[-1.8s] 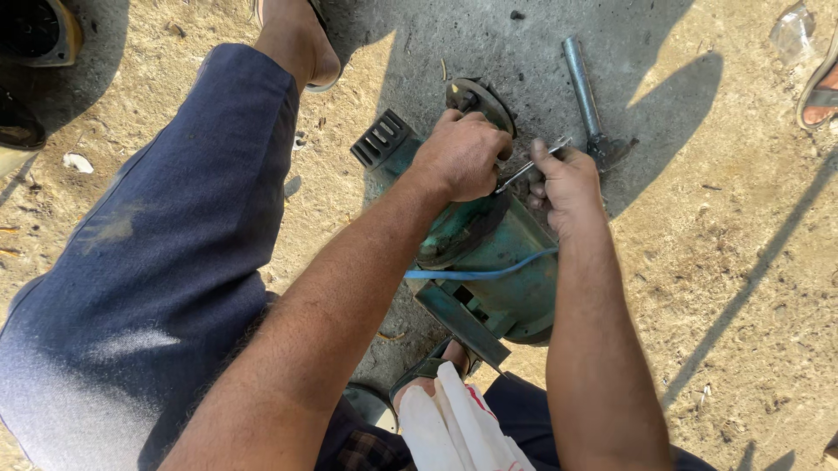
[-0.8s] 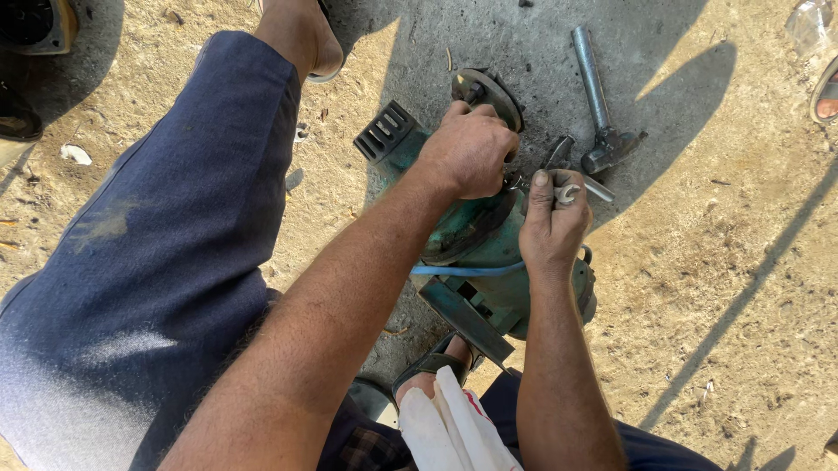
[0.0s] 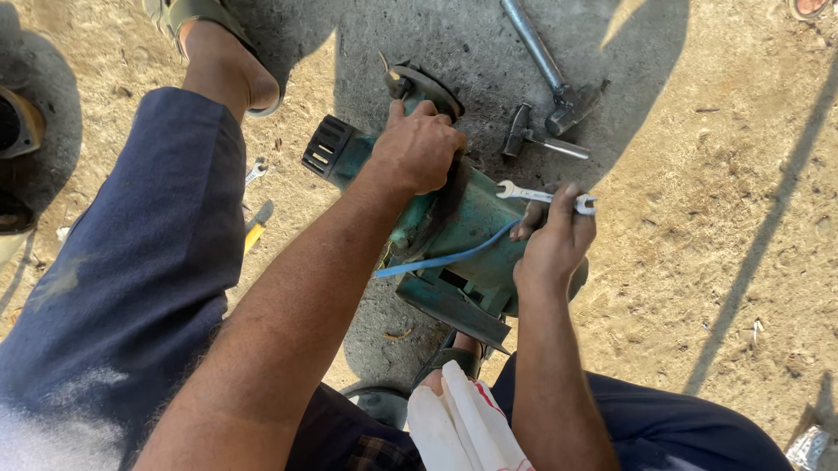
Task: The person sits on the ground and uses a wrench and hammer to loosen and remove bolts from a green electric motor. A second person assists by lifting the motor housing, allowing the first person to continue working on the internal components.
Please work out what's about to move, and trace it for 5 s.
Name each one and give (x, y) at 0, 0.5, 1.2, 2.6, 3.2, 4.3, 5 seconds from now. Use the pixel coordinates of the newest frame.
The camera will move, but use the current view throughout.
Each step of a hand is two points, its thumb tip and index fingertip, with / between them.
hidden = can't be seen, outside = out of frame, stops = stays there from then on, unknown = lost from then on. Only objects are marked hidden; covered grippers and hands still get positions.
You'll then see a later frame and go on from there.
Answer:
silver open-ended wrench: (545, 198) (520, 216) stops
right hand: (572, 178)/(547, 192) (542, 211)/(522, 216) (536, 204)/(517, 214) (542, 204)/(524, 215) (545, 200)/(530, 211) stops

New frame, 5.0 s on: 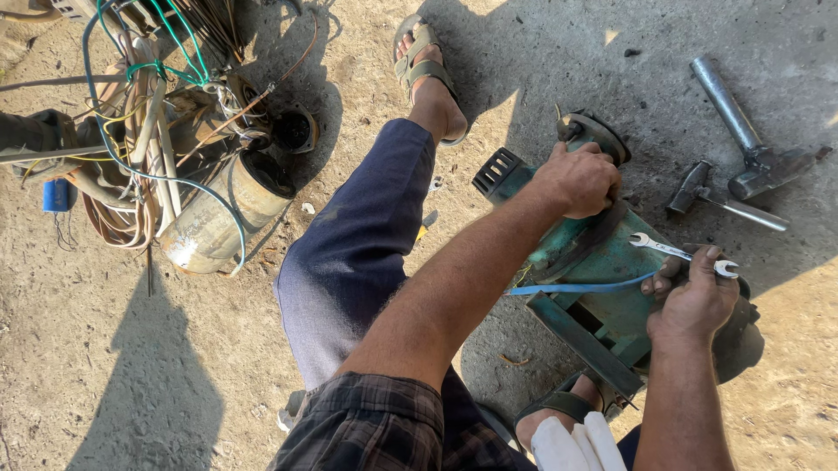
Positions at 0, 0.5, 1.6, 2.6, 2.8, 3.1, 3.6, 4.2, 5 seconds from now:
silver open-ended wrench: (682, 255) (676, 254) (669, 248) (671, 250) (670, 250) (671, 249) (675, 250) (668, 247) (711, 225)
left hand: (603, 203)/(614, 195) (596, 206)/(604, 192) (592, 199)/(598, 195) (589, 203)/(600, 190) (596, 199)/(600, 191) (591, 199)/(596, 193) (593, 200)/(598, 187) (731, 159)/(726, 128) (471, 269)/(463, 259)
right hand: (716, 244)/(696, 253) (707, 242)/(686, 256) (704, 241)/(680, 249) (705, 241)/(678, 250) (703, 240)/(678, 250) (704, 241)/(678, 250) (705, 242)/(680, 251) (701, 237)/(676, 247) (773, 222)/(732, 226)

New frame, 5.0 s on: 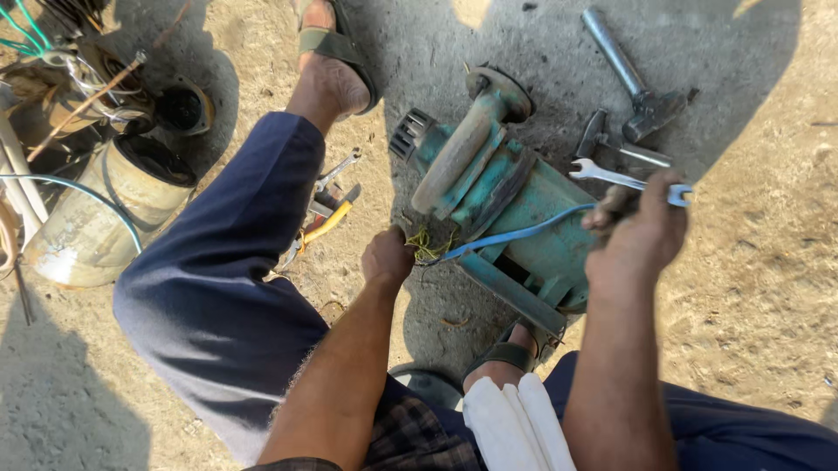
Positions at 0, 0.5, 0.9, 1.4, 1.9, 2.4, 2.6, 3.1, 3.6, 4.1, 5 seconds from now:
silver open-ended wrench: (628, 182) outside (715, 320) (698, 276) stops
large steel-handled hammer: (632, 81) (632, 81) (632, 81) (632, 81) (637, 91) (685, 141) (686, 199) (780, 224) (698, 324) (719, 296) (681, 211)
steel chisel: hidden hidden hidden hidden hidden hidden hidden (224, 78) (523, 183) (552, 202) (546, 176)
left hand: (409, 244)/(401, 235) (407, 228)/(399, 223) (615, 189)/(607, 174) (459, 15)/outside (351, 89)/(343, 78) (405, 73)/(401, 60) (403, 66)/(398, 53) (308, 10)/outside (534, 205)/(539, 176) (541, 211)/(555, 186) (541, 197)/(554, 173)
right hand: (680, 174)/(646, 181) outside (706, 314)/(707, 320) (726, 177)/(732, 166) (663, 132)/(659, 93) (679, 160)/(673, 158) (688, 196)/(691, 198) (738, 236)/(754, 231) (628, 291)/(655, 268) (641, 256)/(685, 235) (630, 215)/(660, 206)

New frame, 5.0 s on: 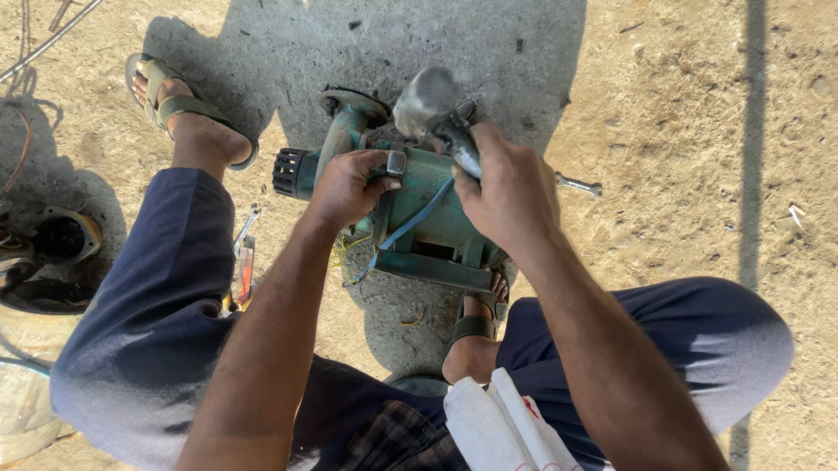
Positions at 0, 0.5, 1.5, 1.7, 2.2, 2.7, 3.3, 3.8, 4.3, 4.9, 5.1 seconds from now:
large steel-handled hammer: (461, 147) (484, 127) (430, 139) (593, 97) (603, 121) (564, 141) (656, 107) (543, 162) (481, 166) (469, 149) (601, 108)
steel chisel: (394, 165) (395, 167) (313, 179) (310, 183) (211, 194) (277, 209) (287, 187) (274, 201) (284, 181) (265, 189) (274, 186)
left hand: (400, 184)/(401, 160) (399, 187)/(396, 163) (322, 181)/(319, 178) (314, 180)/(319, 180) (198, 199)/(221, 200) (273, 198)/(290, 196) (282, 195)/(303, 190) (273, 193)/(291, 187) (273, 183)/(294, 177) (265, 179)/(283, 175) (272, 179)/(291, 175)
right hand: (457, 167)/(475, 148) (474, 156)/(499, 125) (422, 146)/(419, 149) (513, 135)/(519, 137) (486, 191)/(503, 188) (495, 187)/(506, 195) (534, 184)/(553, 185) (500, 199)/(512, 201) (451, 212)/(461, 207) (451, 203)/(465, 196) (480, 169)/(504, 160)

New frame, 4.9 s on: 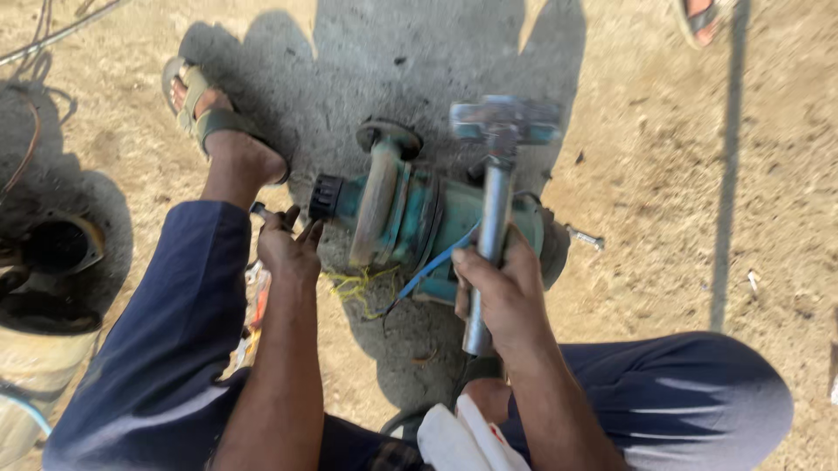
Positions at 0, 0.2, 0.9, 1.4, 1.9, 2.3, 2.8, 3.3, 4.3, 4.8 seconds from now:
large steel-handled hammer: (495, 209) (621, 194) (436, 228) (506, 213) (610, 161) (651, 246) (659, 227) (517, 183) (542, 185) (684, 243)
steel chisel: (267, 216) (277, 214) (284, 207) (287, 206) (296, 186) (382, 157) (420, 190) (423, 194) (430, 197) (350, 127)
left hand: (270, 206)/(286, 204) (277, 207)/(294, 206) (272, 205)/(293, 207) (275, 209)/(293, 209) (291, 183)/(310, 185) (390, 175)/(383, 164) (422, 211)/(421, 186) (424, 212)/(422, 183) (425, 214)/(426, 187) (380, 139)/(374, 144)
right hand: (472, 255)/(483, 250) (507, 229)/(527, 223) (422, 240)/(456, 220) (441, 234)/(469, 218) (589, 209)/(607, 195) (609, 256)/(625, 252) (573, 260)/(593, 256) (520, 223)/(539, 212) (534, 228)/(552, 206) (692, 259)/(700, 245)

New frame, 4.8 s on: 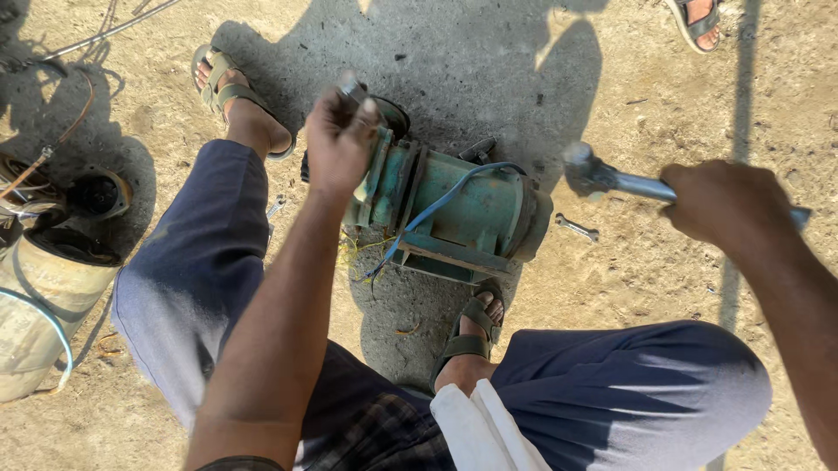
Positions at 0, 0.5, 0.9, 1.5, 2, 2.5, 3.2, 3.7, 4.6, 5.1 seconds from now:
large steel-handled hammer: (648, 188) (676, 438) (657, 413) (626, 374) (599, 340) stops
steel chisel: (350, 94) (62, 327) hidden hidden hidden hidden hidden hidden hidden hidden
yellow-handled pliers: (289, 268) (289, 268) (289, 268) (289, 268) (252, 241) (216, 248) stops
green electric motor with blue cable: (471, 213) (471, 213) (471, 213) (471, 213) (471, 213) (471, 213) (468, 232) (452, 233) (458, 250) (453, 261)
green pump housing with black strainer: (367, 173) (367, 173) (367, 173) (367, 173) (367, 173) (367, 173) (370, 175) (362, 158) (396, 141) (389, 145)
left hand: (375, 104)/(369, 109) (56, 319)/(78, 312) (112, 342)/(113, 337) (288, 287)/(290, 288) (274, 265)/(252, 266) (222, 229)/(211, 235) (327, 172)/(343, 174) (326, 142)/(339, 146) (389, 139)/(363, 108) (422, 169)/(393, 113)
right hand: (671, 216)/(681, 204) (679, 355)/(686, 353) (689, 110)/(719, 91) (472, 183)/(463, 171) (648, 253)/(612, 256) (566, 163)/(566, 165) (462, 174)/(474, 155) (472, 178)/(477, 191) (493, 204)/(503, 206) (409, 232)/(416, 206)

